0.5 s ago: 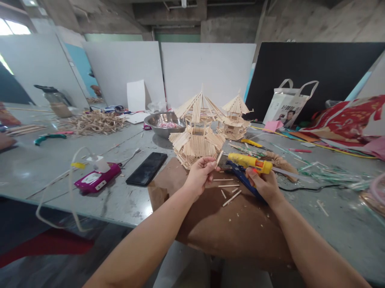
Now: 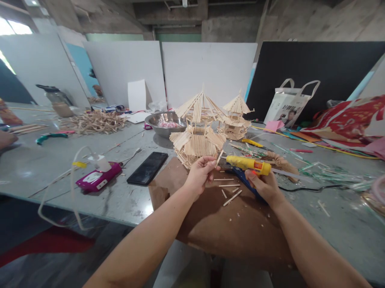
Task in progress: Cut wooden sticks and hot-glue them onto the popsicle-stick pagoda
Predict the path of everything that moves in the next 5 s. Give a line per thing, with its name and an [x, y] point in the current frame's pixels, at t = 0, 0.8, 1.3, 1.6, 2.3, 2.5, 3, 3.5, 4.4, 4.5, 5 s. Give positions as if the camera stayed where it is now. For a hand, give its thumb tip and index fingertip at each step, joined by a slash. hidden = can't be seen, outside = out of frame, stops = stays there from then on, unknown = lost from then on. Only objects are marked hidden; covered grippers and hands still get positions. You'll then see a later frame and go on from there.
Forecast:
yellow hot glue gun: hidden [247, 168] [247, 168] [262, 160] [266, 156] [269, 155] [272, 154] [259, 156] [260, 155] [261, 155] [263, 154]
short wooden stick: [219, 158] [218, 158] [218, 159] [223, 179] hidden hidden hidden [231, 165] [237, 166] stops
left hand: [217, 161]/[214, 162] [217, 161]/[214, 162] [217, 161]/[214, 162] [206, 165]/[206, 165] [227, 176]/[227, 177] [230, 176]/[230, 177] [228, 169]/[228, 172] [228, 162]/[222, 162] [232, 167]/[227, 166] stops

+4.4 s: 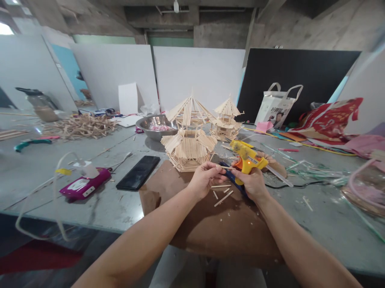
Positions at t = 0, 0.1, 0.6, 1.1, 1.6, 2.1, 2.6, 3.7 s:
short wooden stick: [226, 168] [227, 168] [227, 168] [228, 170] [225, 172] [224, 174] [224, 176] [225, 172]
left hand: [222, 169]/[218, 169] [222, 170]/[218, 169] [223, 170]/[217, 170] [225, 174]/[221, 174] [220, 171]/[225, 182] [220, 174]/[224, 182] [221, 176]/[224, 182] [224, 177]/[223, 181]

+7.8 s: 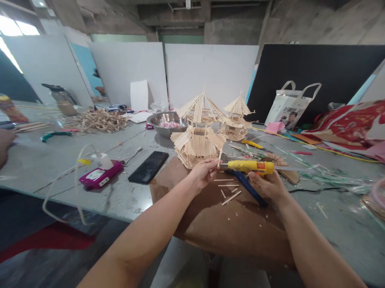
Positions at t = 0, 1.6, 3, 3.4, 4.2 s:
short wooden stick: [220, 158] [194, 117] stops
left hand: [220, 162]/[220, 164] [194, 118]/[191, 122] stops

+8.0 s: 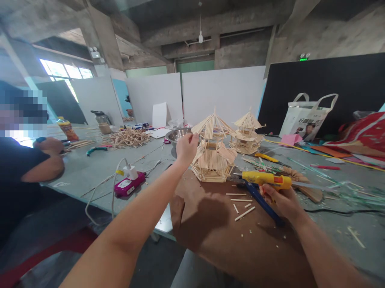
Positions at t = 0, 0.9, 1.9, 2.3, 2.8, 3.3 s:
yellow hot glue gun: [268, 179] [270, 178] [279, 170] [281, 169] [297, 174] [300, 182]
right hand: [263, 186]/[264, 190] [265, 183]/[266, 189] [282, 173]/[276, 178] [282, 171]/[276, 175] [298, 170]/[294, 171] [308, 179]/[300, 177]

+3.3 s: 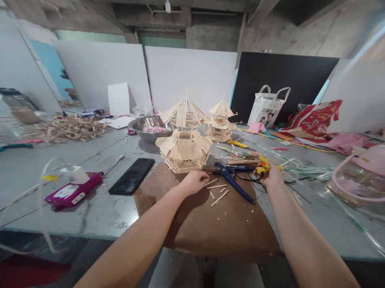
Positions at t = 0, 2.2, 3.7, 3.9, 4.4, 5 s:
yellow hot glue gun: [264, 166] hidden [235, 171] stops
pair of wooden chopsticks: hidden hidden hidden [217, 133] [231, 156] [229, 165]
red and clear chopstick wrapper: hidden hidden hidden hidden [236, 152] [222, 170]
left hand: [208, 180]/[210, 181] [209, 180]/[210, 185] [209, 179]/[209, 184] [208, 179]/[208, 184] [208, 170]/[210, 167] [216, 175]/[215, 183]
right hand: [269, 161]/[263, 161] [225, 161]/[227, 160] [219, 145]/[218, 144] [220, 136]/[220, 137] [249, 133]/[247, 136] [232, 162]/[232, 165]

